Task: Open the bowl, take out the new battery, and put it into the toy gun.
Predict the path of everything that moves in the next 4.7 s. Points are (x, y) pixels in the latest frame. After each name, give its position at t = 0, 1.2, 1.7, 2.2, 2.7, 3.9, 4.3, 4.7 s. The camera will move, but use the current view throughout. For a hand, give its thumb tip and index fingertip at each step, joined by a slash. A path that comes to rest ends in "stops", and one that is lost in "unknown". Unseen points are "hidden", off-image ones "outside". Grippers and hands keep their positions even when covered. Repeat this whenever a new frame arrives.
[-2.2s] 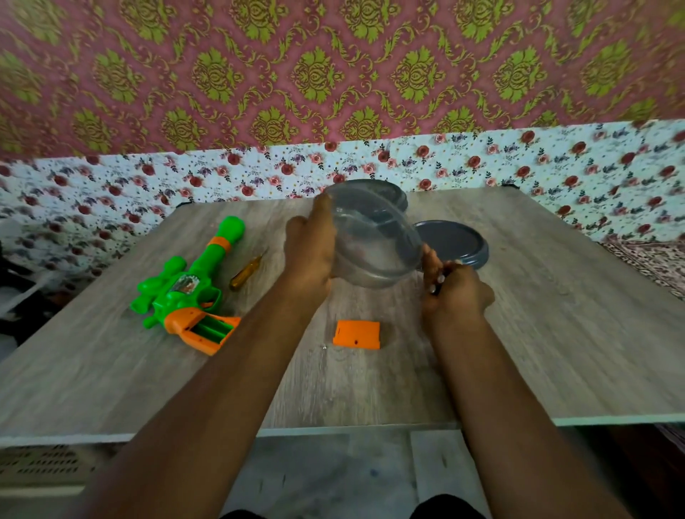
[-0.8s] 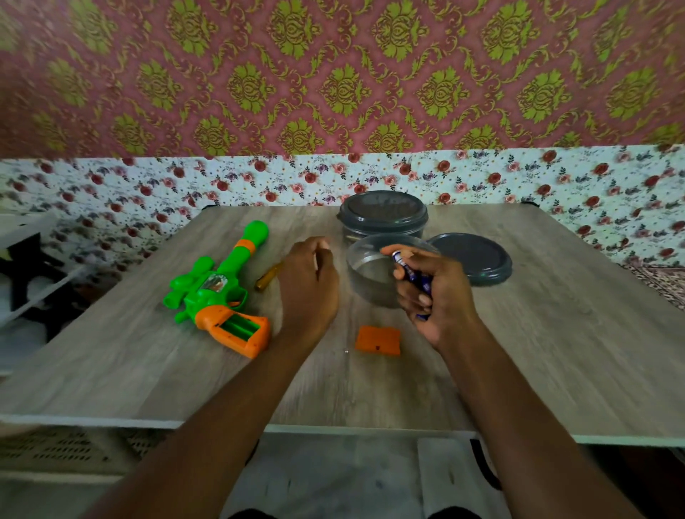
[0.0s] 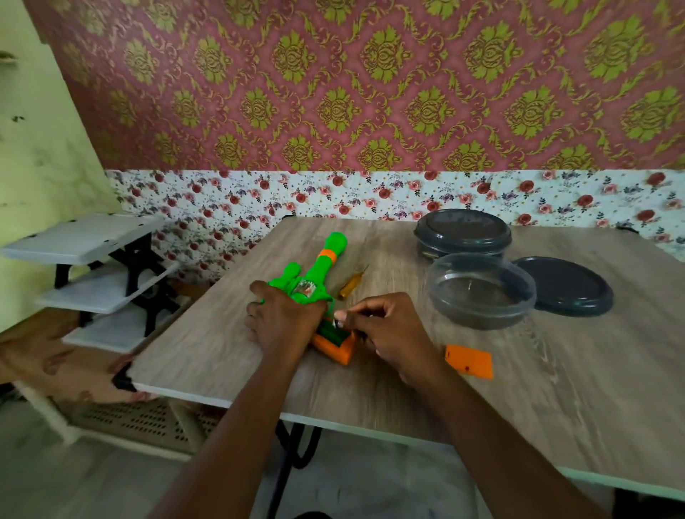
dark blue AA battery: hidden (371, 326) (373, 333) (373, 300) (387, 311) (384, 291) (356, 311) (350, 323)
dark blue AA battery: hidden hidden hidden hidden (405, 332) (429, 340) hidden hidden
left hand: (332, 302)/(268, 292) (316, 294)/(285, 302) (317, 294)/(298, 294) (311, 292)/(295, 295) (306, 291)/(296, 291) (309, 294)/(297, 297) (311, 295)/(303, 290) (315, 295)/(310, 285)
right hand: (339, 310)/(343, 325) (343, 316)/(355, 308) (344, 317)/(355, 316) (340, 299)/(341, 307) (354, 295)/(362, 301) (388, 286)/(381, 294) (355, 295)/(365, 299) (357, 314)/(362, 321)

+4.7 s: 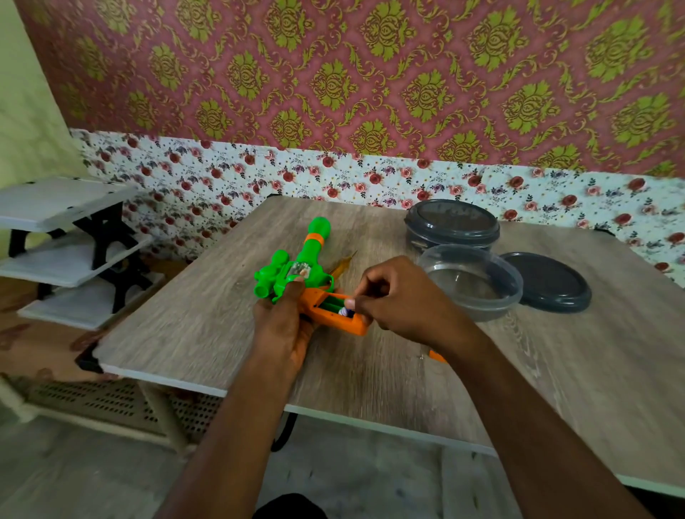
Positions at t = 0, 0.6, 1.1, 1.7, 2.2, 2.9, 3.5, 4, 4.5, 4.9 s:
dark blue AA battery: hidden hidden (410, 337) (400, 317) (392, 301) (356, 296) (345, 307) (345, 316) stops
left hand: (303, 279)/(297, 268) (306, 280)/(303, 271) (305, 281)/(299, 269) (305, 283)/(298, 268) (307, 282)/(298, 265) (310, 283)/(306, 275) (311, 285)/(310, 277) (314, 286)/(314, 280) (313, 285)/(309, 278) (312, 284)/(307, 277)
right hand: (348, 301)/(353, 309) (344, 321)/(367, 305) (349, 312)/(362, 318) (357, 274)/(382, 289) (396, 300)/(383, 268) (342, 308)/(356, 293) (348, 307)/(335, 292) (339, 308)/(340, 305) (343, 310)/(353, 312) (341, 303)/(350, 305)

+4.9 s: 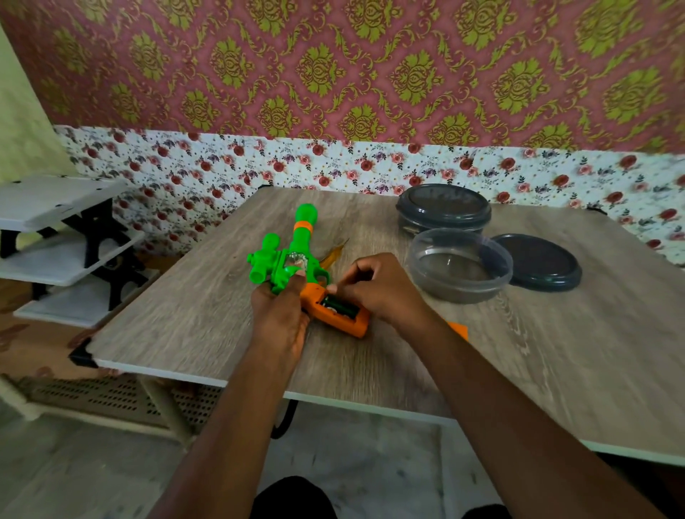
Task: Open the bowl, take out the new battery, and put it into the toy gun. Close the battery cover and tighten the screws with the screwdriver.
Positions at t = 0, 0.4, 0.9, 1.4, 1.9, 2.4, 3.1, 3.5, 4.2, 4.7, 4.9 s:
orange battery cover: (459, 331) (459, 331) (466, 332) (368, 299) (347, 298) (332, 313) (329, 318) (340, 309) (345, 313) (350, 315) (351, 313)
right hand: (332, 290)/(341, 291) (424, 313)/(418, 307) (441, 341)/(439, 311) (353, 299)/(353, 281) (342, 306)/(345, 288) (323, 320)/(332, 302) (325, 323)/(334, 308) (333, 312)/(339, 299) (365, 282)/(372, 266) (410, 333)/(411, 325) (411, 339)/(412, 336)

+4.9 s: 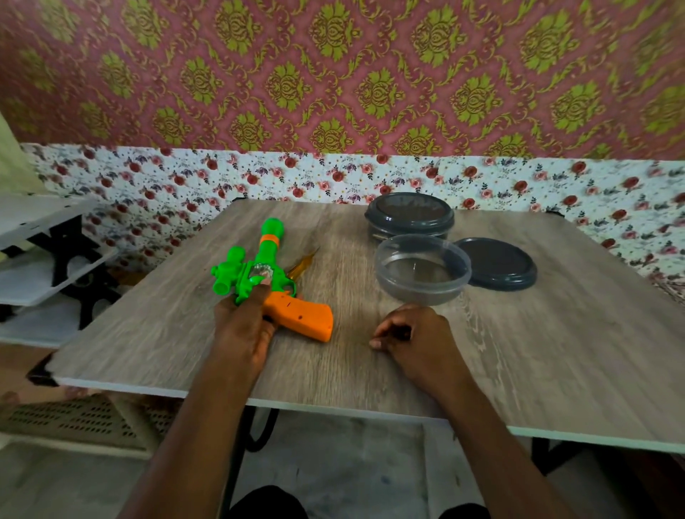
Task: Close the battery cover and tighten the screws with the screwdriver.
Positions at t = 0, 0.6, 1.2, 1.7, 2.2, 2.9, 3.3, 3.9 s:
small metal screw: (374, 347) (327, 293) (305, 306) (300, 313) stops
right hand: (374, 342)/(374, 338) (328, 291)/(326, 288) (314, 305)/(305, 301) (308, 308)/(299, 308) (299, 316)/(296, 311) (299, 320)/(297, 310) (302, 317)/(299, 310) (301, 314)/(300, 305)

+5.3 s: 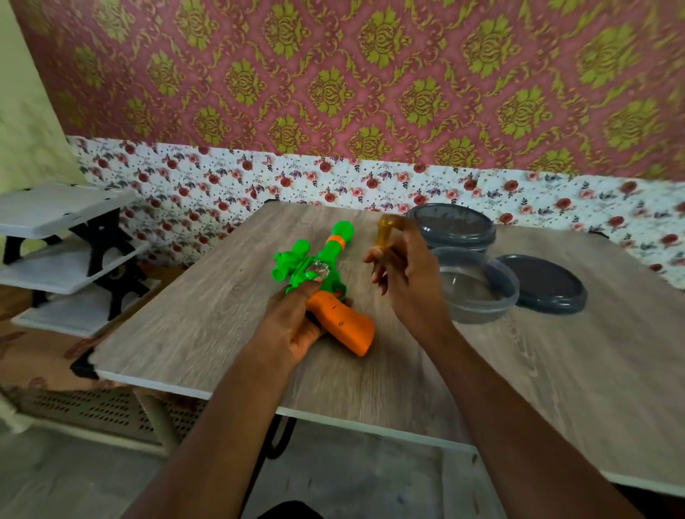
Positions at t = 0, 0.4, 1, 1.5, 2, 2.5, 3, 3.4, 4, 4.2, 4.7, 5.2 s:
green and orange toy gun: (319, 278) (331, 271) stops
orange battery cover: (349, 324) (367, 309) (370, 316) stops
small metal screw: (341, 325) (361, 309) (365, 315) stops
amber-handled screwdriver: (381, 240) (410, 253) (398, 269) (393, 270) (387, 265) (386, 269) (388, 273) (388, 276) (386, 274) (384, 270) (378, 271) (384, 274)
left hand: (323, 281)/(322, 277) (341, 280)/(344, 277) (340, 285)/(343, 280) stops
right hand: (382, 244)/(381, 227) (407, 250)/(401, 255) (394, 263)/(395, 271) (389, 265)/(391, 271) (376, 271)/(393, 224) (386, 258)/(392, 232) (395, 256)/(394, 227) (395, 252)/(392, 229) (395, 247)/(389, 228) (394, 243)/(379, 229) (382, 241)/(370, 224) (383, 245)/(380, 225)

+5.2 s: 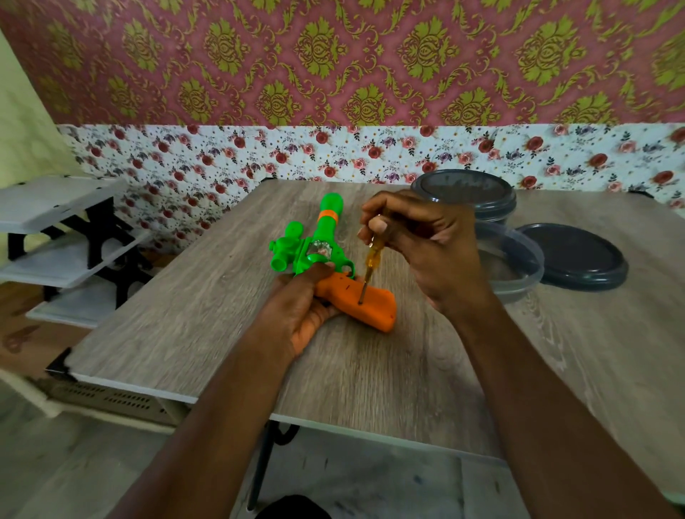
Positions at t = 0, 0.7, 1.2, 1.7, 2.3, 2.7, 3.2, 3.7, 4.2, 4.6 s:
right hand: (373, 221)/(367, 198) (382, 215)/(366, 204) (380, 228)/(360, 210) (377, 225)/(368, 202) (368, 229)/(369, 208) (370, 229)/(374, 195) (364, 230)/(368, 214) (369, 226)/(368, 204) (373, 232)/(372, 201) (363, 232)/(372, 205)

